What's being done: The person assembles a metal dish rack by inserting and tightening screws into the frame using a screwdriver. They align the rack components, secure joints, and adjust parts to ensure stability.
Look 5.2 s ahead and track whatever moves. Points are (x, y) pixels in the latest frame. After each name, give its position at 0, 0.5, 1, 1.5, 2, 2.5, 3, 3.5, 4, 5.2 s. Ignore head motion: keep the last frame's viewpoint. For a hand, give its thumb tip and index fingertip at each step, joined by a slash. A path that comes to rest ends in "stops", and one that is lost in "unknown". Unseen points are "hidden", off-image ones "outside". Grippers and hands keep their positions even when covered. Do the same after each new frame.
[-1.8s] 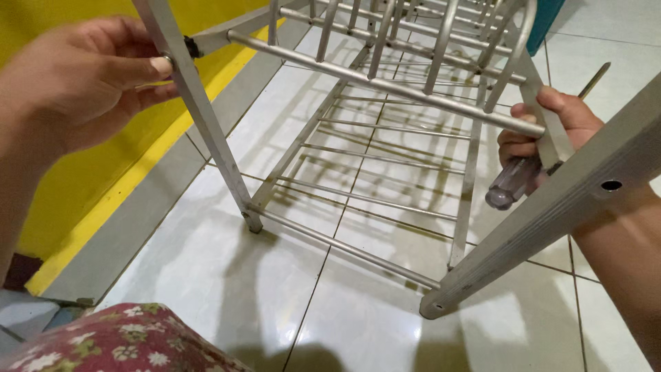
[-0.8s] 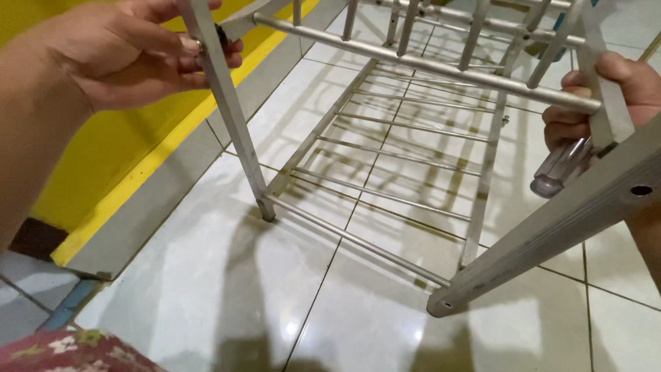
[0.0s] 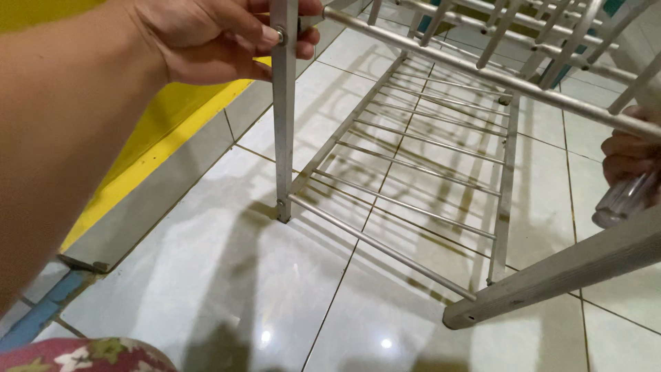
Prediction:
screwdriver with clear handle and red collar: (635, 191) (600, 214) (587, 216) (640, 313) (482, 347) (304, 224) (314, 217) (317, 217) (309, 215) (292, 225)
metal plate shelf with wire hoops: (511, 31) (484, 71) (474, 75) (492, 110) (467, 91) (443, 86) (434, 86) (432, 85) (425, 84) (426, 77)
metal dish rack frame: (405, 186) (413, 198) (409, 202) (420, 212) (392, 195) (371, 186) (375, 172) (375, 169) (373, 167) (385, 153)
small silver screw: (280, 36) (287, 45) (289, 50) (336, 113) (342, 113) (333, 110) (332, 110) (333, 110) (339, 111) (308, 118)
left hand: (278, 42)/(311, 15) (286, 52)/(314, 26) (290, 56)/(319, 39) (335, 117)/(360, 94) (337, 116)/(364, 94) (326, 112)/(353, 93) (328, 114)/(353, 98) (327, 113)/(354, 99) (333, 111)/(356, 96) (337, 93)/(337, 94)
right hand: (635, 120)/(635, 137) (619, 136)/(612, 158) (602, 150)/(594, 165) outside/(643, 254) (519, 318)/(495, 317) (291, 207)/(290, 209) (301, 193)/(294, 200) (303, 195)/(297, 198) (305, 176)/(291, 186) (294, 192)/(284, 195)

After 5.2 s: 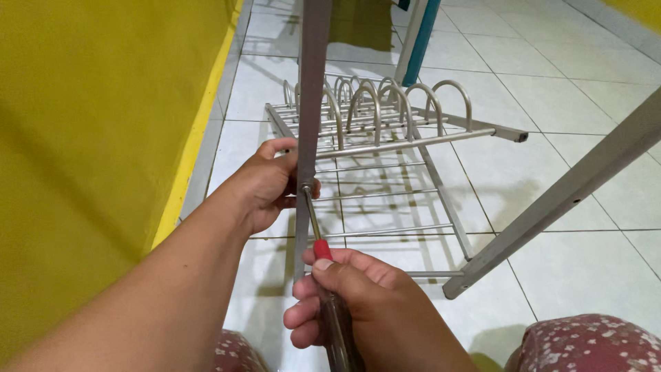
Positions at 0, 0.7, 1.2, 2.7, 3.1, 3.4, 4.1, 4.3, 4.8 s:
screwdriver with clear handle and red collar: (328, 289) (325, 287) (325, 281) (327, 262) (327, 260) (326, 262) (328, 270) (333, 268) (344, 256)
metal plate shelf with wire hoops: (377, 124) (366, 126) (373, 122) (403, 77) (409, 79) (400, 87) (392, 93) (391, 97) (369, 103)
metal dish rack frame: (380, 196) (362, 178) stops
small silver screw: (306, 188) (302, 182) (308, 177) (303, 166) (300, 162) (299, 162) (298, 167) (301, 167) (313, 160)
left hand: (305, 153)/(304, 154) (299, 151)/(296, 156) (292, 140)/(301, 148) (311, 115)/(314, 113) (312, 121)/(319, 106) (315, 117)/(318, 112) (300, 117)/(308, 113) (302, 119)/(303, 115) (295, 114)/(282, 121)
right hand: (322, 259)/(304, 264) (318, 251)/(303, 260) (321, 250)/(304, 251) (317, 267)/(316, 245) (312, 268)/(317, 248) (313, 269)/(316, 247) (314, 278)/(319, 254) (322, 276)/(317, 253) (341, 263)/(325, 245)

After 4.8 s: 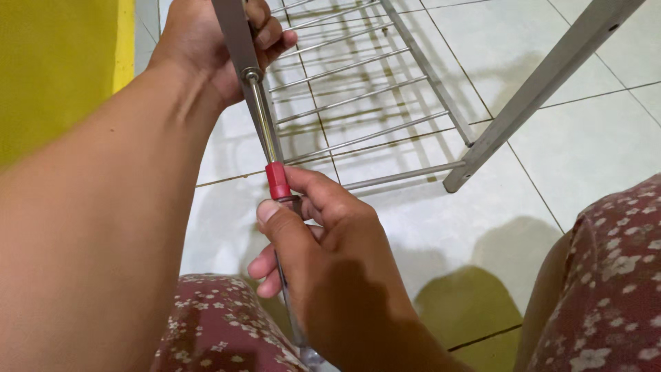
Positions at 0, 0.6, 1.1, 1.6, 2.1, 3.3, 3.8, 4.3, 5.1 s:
screwdriver with clear handle and red collar: (283, 203) (275, 202) (276, 196) (281, 191) (288, 186) (278, 182) (251, 184) (256, 173) (261, 176)
metal plate shelf with wire hoops: outside outside outside (290, 5) hidden outside (422, 3) outside outside
small silver screw: (251, 74) (248, 82) (257, 77) (267, 62) (273, 52) (273, 47) (264, 55) (256, 48) (262, 41)
left hand: (260, 3)/(237, 14) (249, 3)/(241, 10) outside/(258, 5) outside/(262, 10) outside/(244, 15) outside outside outside outside
right hand: (267, 213)/(268, 185) (260, 207)/(251, 193) (266, 202)/(255, 192) (273, 187)/(259, 177) (281, 184)/(266, 168) (281, 158)/(252, 213) (255, 172)/(230, 214) (274, 153)/(225, 191) (267, 152)/(243, 195)

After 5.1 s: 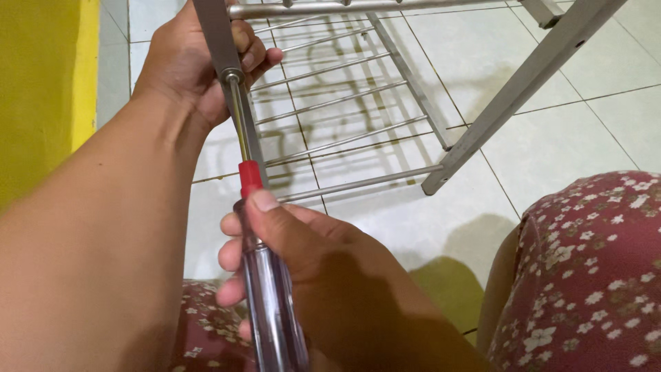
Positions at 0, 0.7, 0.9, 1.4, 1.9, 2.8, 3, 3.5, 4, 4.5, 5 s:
screwdriver with clear handle and red collar: (253, 215) (250, 215) (254, 217) (240, 215) (248, 218) (251, 209) (258, 201) (259, 204) (259, 201) (255, 220) (266, 217)
metal plate shelf with wire hoops: (356, 4) (347, 1) (368, 0) outside outside outside outside outside outside outside outside
small silver screw: (231, 76) (216, 81) (228, 81) (218, 79) (221, 79) (217, 73) (217, 71) (224, 72) (213, 77) (216, 83) (217, 85)
left hand: (242, 6)/(230, 13) (237, 24)/(219, 12) (237, 11)/(227, 7) outside/(219, 6) outside/(225, 7) (233, 12)/(220, 17) (236, 13)/(219, 13) outside/(229, 4) outside/(230, 9) (235, 7)/(222, 18) outside/(217, 20)
right hand: (259, 190)/(235, 238) (259, 187)/(220, 250) (256, 208)/(242, 253) (258, 197)/(230, 247) (268, 196)/(234, 237) (261, 194)/(243, 241) (270, 163)/(237, 220) (267, 164)/(225, 219) (281, 158)/(225, 222) (257, 209)/(258, 254) (282, 198)/(268, 264)

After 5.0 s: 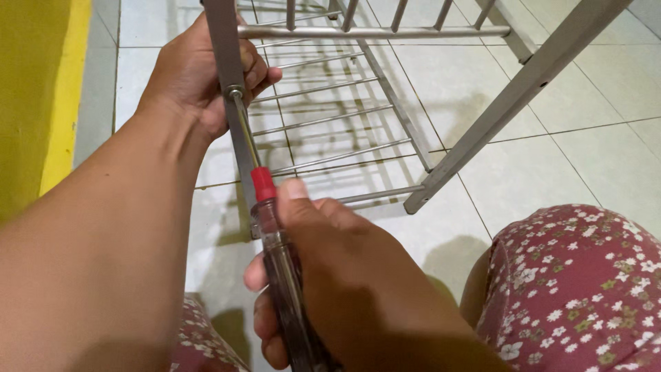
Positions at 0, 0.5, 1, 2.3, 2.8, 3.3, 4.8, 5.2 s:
screwdriver with clear handle and red collar: (268, 219) (280, 200) (266, 225) (270, 221) (272, 213) (264, 219) (272, 207) (290, 229)
left hand: (238, 7)/(233, 34) outside/(236, 28) outside/(226, 39) (239, 0)/(231, 43) outside/(229, 40) (242, 1)/(235, 43) (240, 0)/(230, 43) outside/(232, 46)
right hand: (286, 202)/(267, 265) (293, 166)/(241, 199) (263, 208)/(259, 252) (263, 200)/(258, 238) (280, 175)/(244, 232) (280, 189)/(251, 232) (278, 163)/(222, 206) (287, 210)/(290, 261)

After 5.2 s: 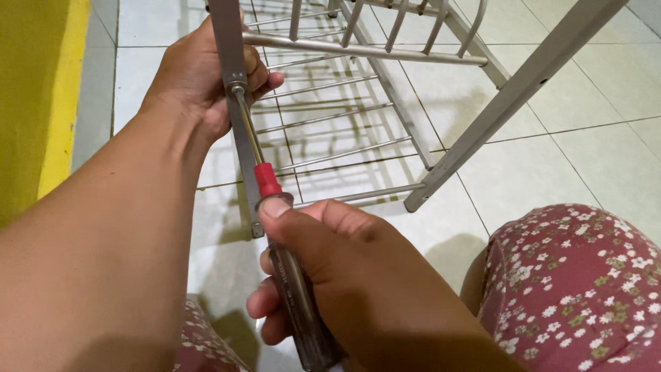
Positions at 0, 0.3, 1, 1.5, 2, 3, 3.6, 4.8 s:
screwdriver with clear handle and red collar: (279, 222) (236, 204) (200, 197) (222, 191) (256, 198) (253, 187) (247, 185) (337, 190)
metal plate shelf with wire hoops: (367, 23) (362, 28) (356, 38) (353, 28) (350, 15) (355, 22) (352, 22) (315, 6)
small silver screw: (238, 88) (228, 80) (221, 77) (223, 79) (230, 81) (238, 83) (236, 86) (207, 106)
left hand: outside/(235, 43) outside/(224, 40) outside/(223, 40) outside/(226, 40) outside/(231, 37) outside/(231, 45) (243, 6)/(238, 44) (200, 24)/(207, 53)
right hand: (276, 203)/(278, 254) (253, 174)/(194, 220) (223, 165)/(164, 210) (245, 161)/(206, 217) (249, 164)/(241, 223) (253, 131)/(219, 204) (270, 141)/(224, 198) (330, 145)/(320, 204)

